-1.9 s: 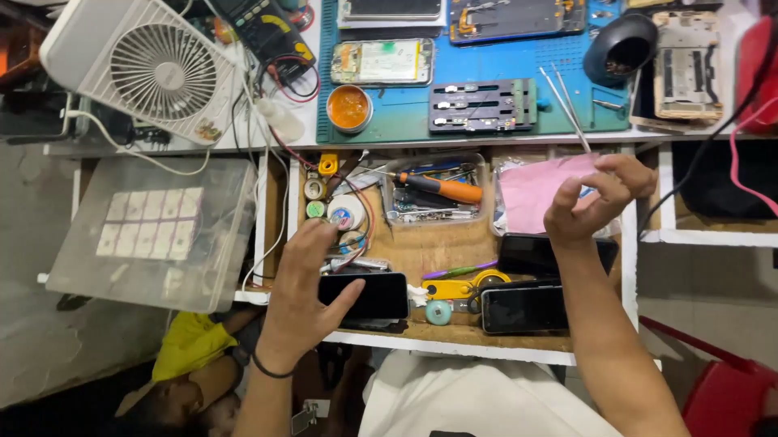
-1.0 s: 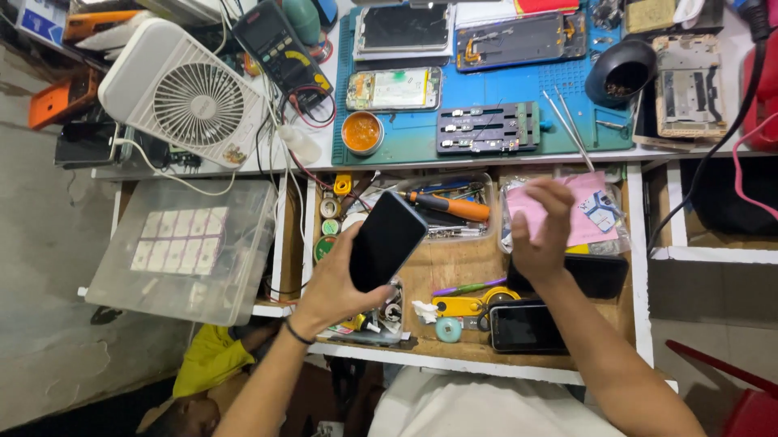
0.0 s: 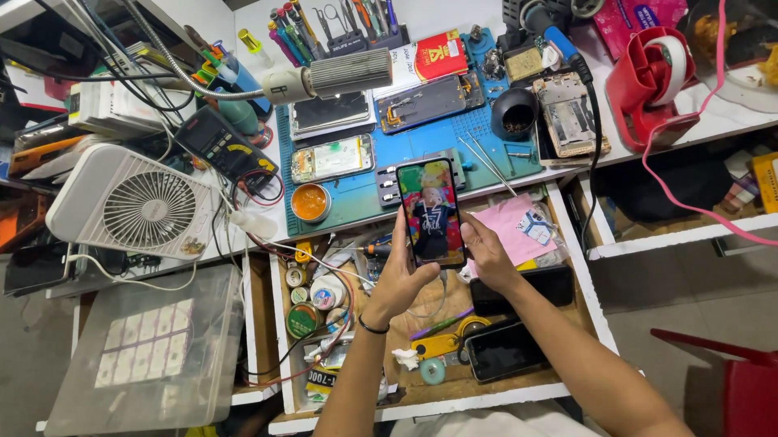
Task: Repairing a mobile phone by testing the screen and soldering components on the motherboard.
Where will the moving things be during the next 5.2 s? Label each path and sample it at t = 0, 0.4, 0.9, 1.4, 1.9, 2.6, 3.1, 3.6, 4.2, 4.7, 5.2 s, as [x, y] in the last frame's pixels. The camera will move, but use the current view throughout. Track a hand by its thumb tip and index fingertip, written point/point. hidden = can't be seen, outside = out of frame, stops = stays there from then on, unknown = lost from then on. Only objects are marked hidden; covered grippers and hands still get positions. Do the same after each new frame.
left hand: [442, 265]/[402, 205] [437, 276]/[406, 212] [357, 224]/[385, 206] [413, 243]/[403, 203] [432, 261]/[415, 206] [428, 256]/[398, 196] [426, 243]/[405, 195] [428, 260]/[404, 197] stops
right hand: [465, 220]/[443, 202] [464, 226]/[440, 216] [464, 229]/[439, 217] [471, 226]/[446, 210] [473, 224]/[450, 210] [472, 227]/[448, 214] stops

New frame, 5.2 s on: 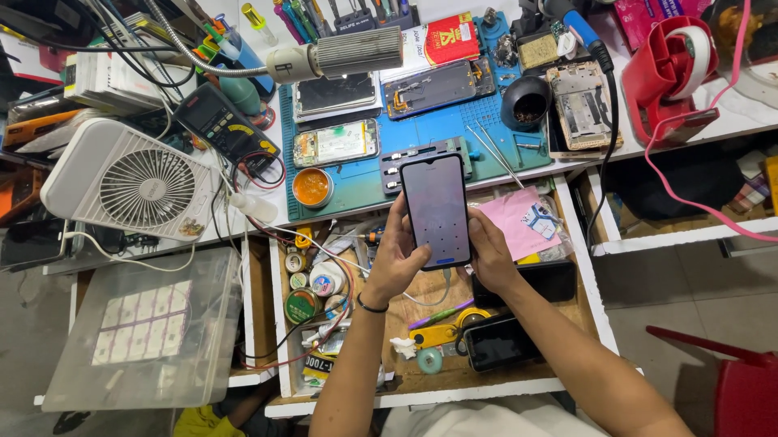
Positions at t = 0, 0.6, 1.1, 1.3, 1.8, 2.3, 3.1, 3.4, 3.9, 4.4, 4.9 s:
smartphone with light blue edge: [435, 212] [438, 213] [421, 232] [420, 234] [420, 233] [432, 220] stops
left hand: [430, 248]/[409, 186] [436, 235]/[416, 184] [359, 197]/[449, 185] [358, 198]/[452, 189] [361, 202]/[421, 163] [346, 224]/[400, 178] [357, 231]/[407, 184] [357, 233]/[408, 185] stops
right hand: [477, 222]/[450, 208] [478, 224]/[452, 209] [461, 233]/[432, 226] [462, 237]/[432, 230] [461, 236]/[433, 230] [473, 228]/[443, 211] [475, 233]/[447, 216] stops

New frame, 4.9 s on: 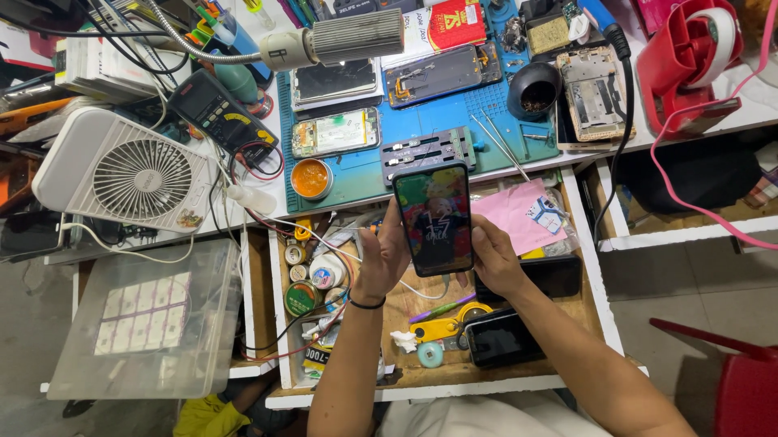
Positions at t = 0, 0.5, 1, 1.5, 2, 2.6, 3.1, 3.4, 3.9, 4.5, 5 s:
smartphone with light blue edge: [434, 220] [434, 220] [436, 219] [438, 213] [435, 209] [176, 313] [137, 158] [118, 79] outside outside outside
white charging cable: [338, 251] [337, 252] [337, 251] [335, 252] [317, 249] [267, 239] [242, 220] [229, 210] [210, 195] [219, 179] [218, 173]
left hand: [357, 232]/[407, 183] [356, 231]/[410, 178] [357, 231]/[410, 180] [365, 225]/[416, 181] [451, 309]/[390, 228] [246, 336]/[125, 321] unknown
right hand: [478, 232]/[450, 210] [479, 231]/[450, 210] [480, 231]/[449, 208] [483, 224]/[455, 208] [466, 228]/[447, 211] [269, 354]/[235, 333] [399, 256]/[379, 218] [463, 231]/[453, 196] [435, 238]/[421, 215] stops

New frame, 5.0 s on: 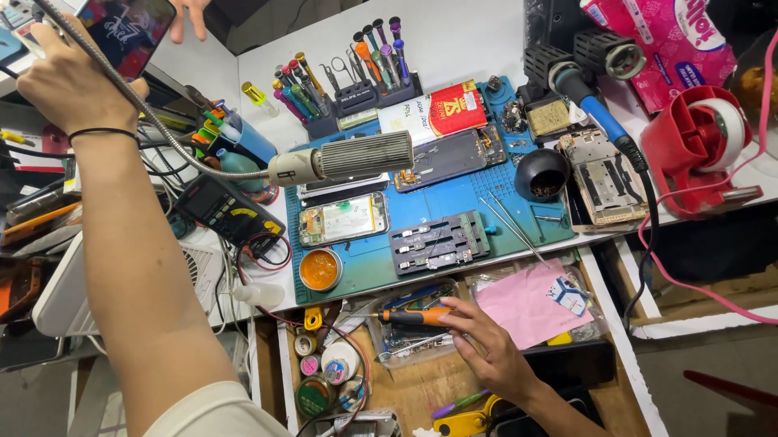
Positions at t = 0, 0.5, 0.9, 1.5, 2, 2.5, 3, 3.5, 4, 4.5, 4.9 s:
white charging cable: [226, 273] [224, 272] [167, 221] [183, 230] [221, 260] [235, 303] [235, 303] hidden hidden hidden hidden
left hand: [129, 80]/[57, 23] [119, 76]/[54, 9] [114, 91]/[19, 19] [190, 172]/[171, 168] [221, 205]/[203, 194] [204, 230]/[187, 234] [411, 369]/[405, 344] [434, 274]/[433, 204] [424, 268]/[430, 191] [475, 322]/[442, 296] [425, 365]/[378, 365]
right hand: [456, 339]/[439, 318] [457, 337]/[440, 317] [456, 340]/[439, 320] [456, 342]/[438, 324] [459, 340]/[439, 325] [460, 337]/[438, 323] [497, 310]/[483, 292] [530, 288]/[525, 268] [525, 290]/[519, 271] [510, 309]/[504, 290] [490, 346]/[481, 321]

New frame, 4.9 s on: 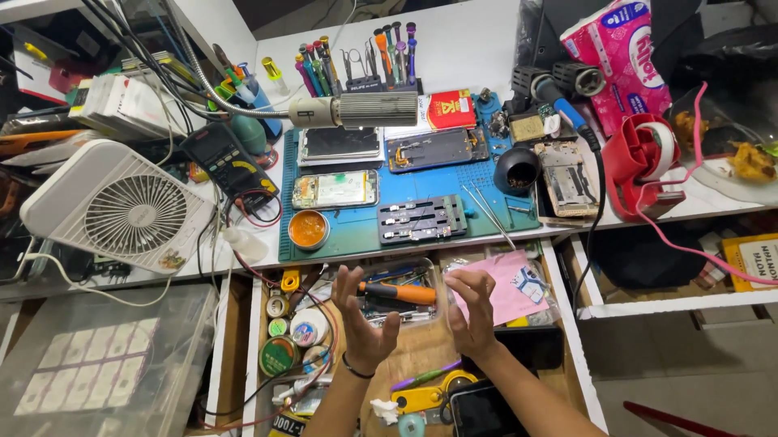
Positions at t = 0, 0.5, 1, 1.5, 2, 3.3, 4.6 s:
left hand: [392, 317]/[352, 301] [384, 314]/[339, 303] [381, 304]/[322, 304] [376, 301]/[315, 298] [376, 301]/[315, 300] [372, 295]/[318, 290] [378, 295]/[328, 288]
right hand: [453, 308]/[448, 284] [472, 291]/[465, 274] [507, 245]/[513, 231] [506, 246]/[507, 234] stops

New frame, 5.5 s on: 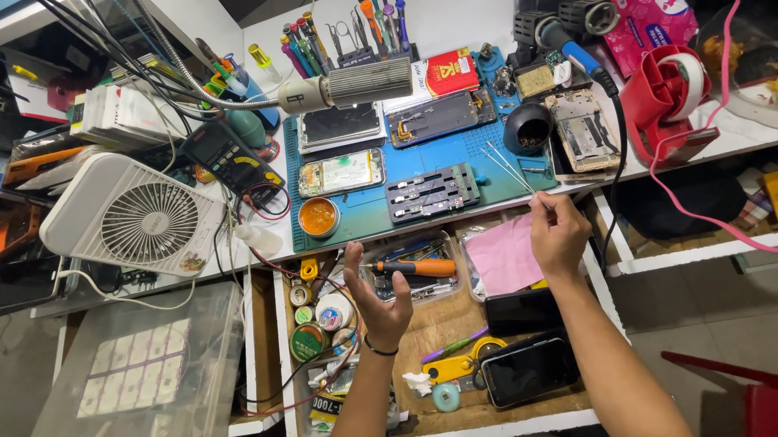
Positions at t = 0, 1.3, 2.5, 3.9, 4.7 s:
long metal tweezers: [511, 169] [432, 271] [499, 187] [495, 181] [495, 181]
left hand: [394, 271]/[342, 267] [416, 269]/[420, 244] [446, 277]/[450, 259] [450, 285]/[457, 274] [449, 283]/[455, 273]
right hand: [537, 197]/[538, 198] [438, 290]/[431, 303] [510, 224]/[505, 238] [463, 70]/[456, 67] outside

